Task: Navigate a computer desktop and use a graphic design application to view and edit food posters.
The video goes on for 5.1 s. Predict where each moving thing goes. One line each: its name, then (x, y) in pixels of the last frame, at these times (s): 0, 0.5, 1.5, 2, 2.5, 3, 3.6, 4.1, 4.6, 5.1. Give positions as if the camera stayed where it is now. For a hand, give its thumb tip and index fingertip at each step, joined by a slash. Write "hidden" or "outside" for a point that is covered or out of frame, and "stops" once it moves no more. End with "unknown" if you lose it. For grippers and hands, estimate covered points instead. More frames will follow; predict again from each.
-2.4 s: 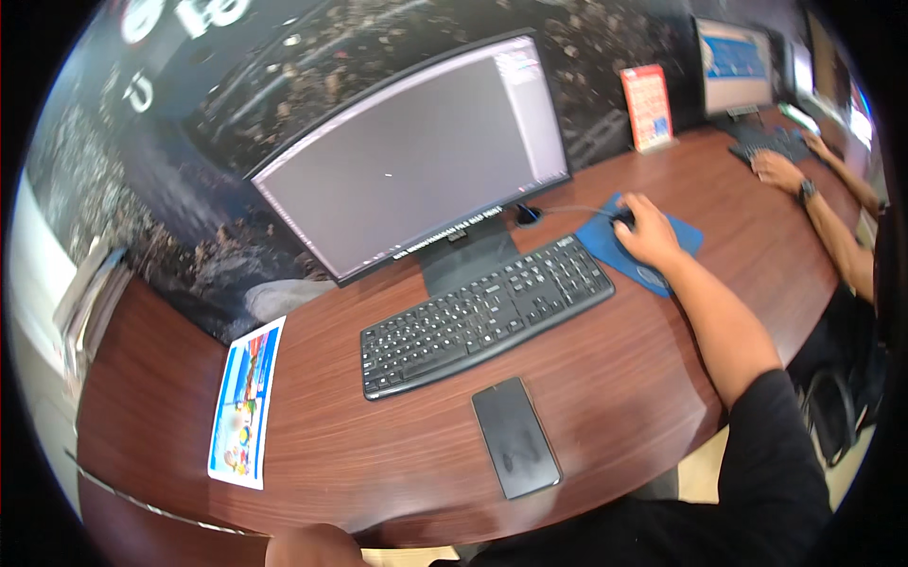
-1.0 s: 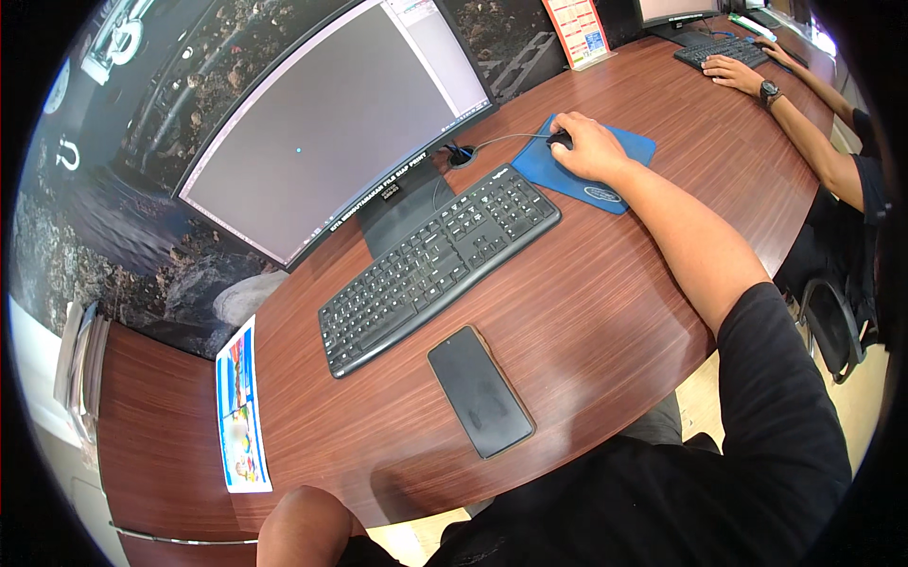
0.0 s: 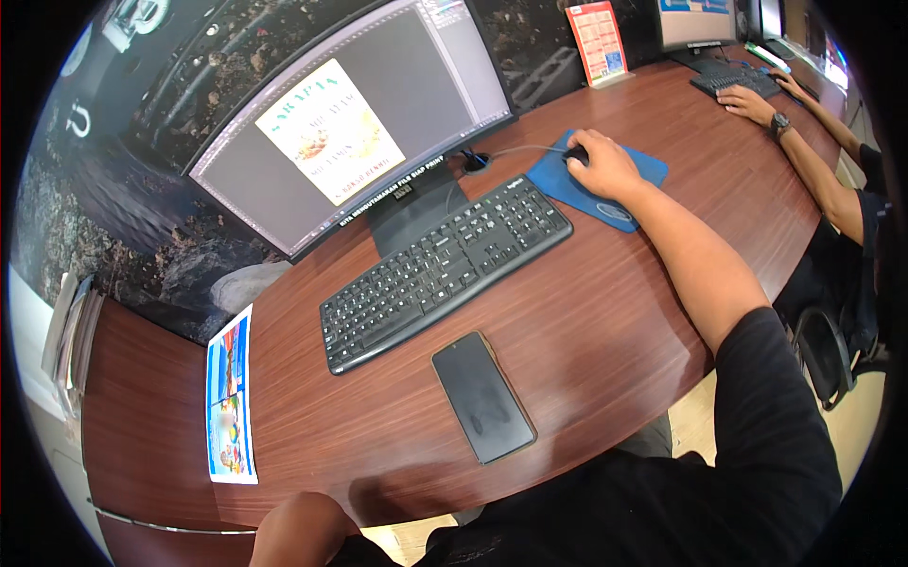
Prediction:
left hand: outside (345, 358)/(301, 326) unknown

